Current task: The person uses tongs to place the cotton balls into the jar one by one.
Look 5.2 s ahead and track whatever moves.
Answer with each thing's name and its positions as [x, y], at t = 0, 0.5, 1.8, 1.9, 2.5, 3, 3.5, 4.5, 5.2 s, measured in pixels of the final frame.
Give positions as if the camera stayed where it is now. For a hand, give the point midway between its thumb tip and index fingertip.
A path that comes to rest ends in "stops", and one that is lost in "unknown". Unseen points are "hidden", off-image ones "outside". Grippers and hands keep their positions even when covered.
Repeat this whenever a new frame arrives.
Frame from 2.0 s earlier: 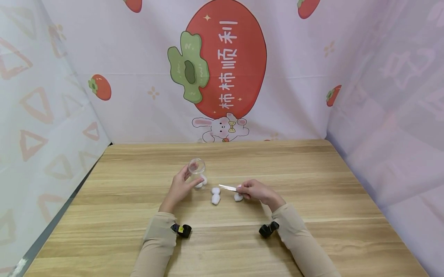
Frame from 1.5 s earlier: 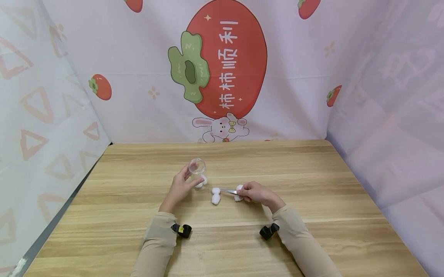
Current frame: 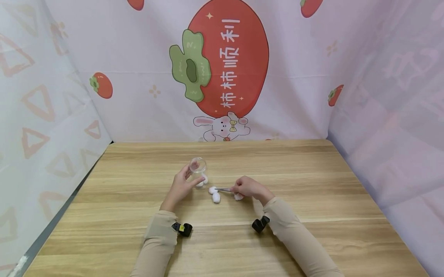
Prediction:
metal tweezers: [225, 190] [226, 190] [229, 184] [230, 183] [231, 178] [232, 175] [232, 171] [228, 166] [222, 166]
white cotton ball: [213, 190] [213, 190] [215, 182] [215, 181] [217, 176] [217, 172] [217, 168] [213, 163] [207, 163]
right hand: [233, 193] [234, 193] [239, 188] [240, 187] [241, 184] [241, 181] [243, 177] [238, 172] [233, 172]

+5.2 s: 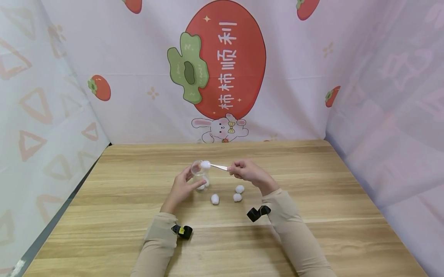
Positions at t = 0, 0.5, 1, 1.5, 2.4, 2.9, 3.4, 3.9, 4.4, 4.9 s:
metal tweezers: [221, 167] [217, 167] [215, 167] [214, 167] [215, 168] [219, 171] [220, 176] [222, 182] [226, 186] [228, 191]
right hand: [231, 173] [226, 173] [224, 174] [224, 174] [225, 175] [228, 179] [230, 183] [232, 189] [235, 193] [238, 197]

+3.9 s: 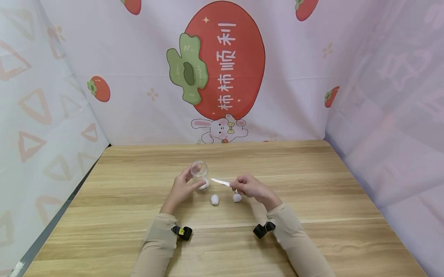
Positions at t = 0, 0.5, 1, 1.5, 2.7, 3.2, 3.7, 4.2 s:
metal tweezers: [222, 182] [225, 187] [228, 191] [229, 194] [228, 202] stops
right hand: [232, 189] [235, 193] [238, 197] [241, 200] [240, 207] stops

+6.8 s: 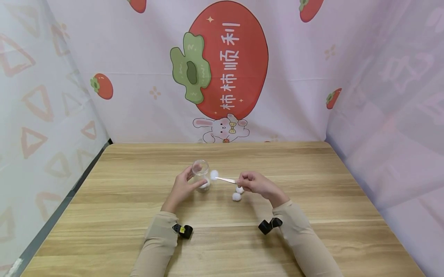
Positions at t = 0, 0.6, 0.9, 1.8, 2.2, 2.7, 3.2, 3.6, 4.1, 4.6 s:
metal tweezers: [228, 180] [227, 176] [226, 174] [220, 169] [217, 168] [216, 169] [215, 169] [215, 169] [218, 171] [222, 171]
white cotton ball: [214, 175] [213, 170] [212, 168] [207, 164] [204, 163] [202, 164] hidden hidden hidden hidden
right hand: [239, 186] [239, 183] [238, 180] [232, 175] [229, 175] [227, 175] [226, 175] [226, 176] [228, 177] [233, 178]

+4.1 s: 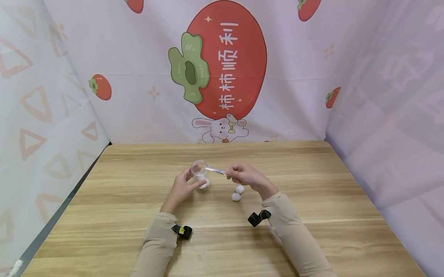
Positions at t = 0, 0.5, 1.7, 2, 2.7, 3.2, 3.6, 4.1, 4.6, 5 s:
metal tweezers: [217, 171] [221, 172] [234, 178] [237, 178] [244, 179] [249, 181] [252, 184] [254, 188] [254, 191] [252, 191]
right hand: [227, 177] [232, 179] [244, 184] [247, 185] [254, 186] [258, 188] [261, 190] [263, 195] [264, 197] [262, 198]

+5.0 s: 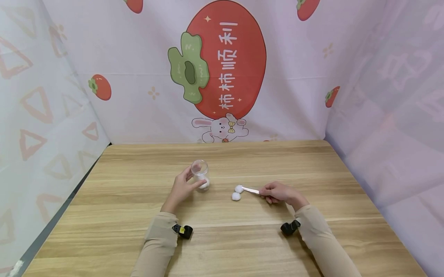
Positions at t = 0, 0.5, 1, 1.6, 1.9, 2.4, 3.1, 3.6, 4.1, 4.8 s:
metal tweezers: [253, 191] [252, 192] [251, 190] [252, 189] [252, 187] [247, 190] [247, 189] [247, 186] [246, 183] [242, 178]
white cotton ball: [239, 189] [237, 188] [235, 188] [236, 186] [236, 186] [234, 187] [234, 185] [234, 182] [232, 179] [228, 173]
right hand: [262, 197] [261, 196] [260, 196] [262, 193] [261, 191] [257, 193] [258, 192] [258, 191] [256, 188] [253, 184]

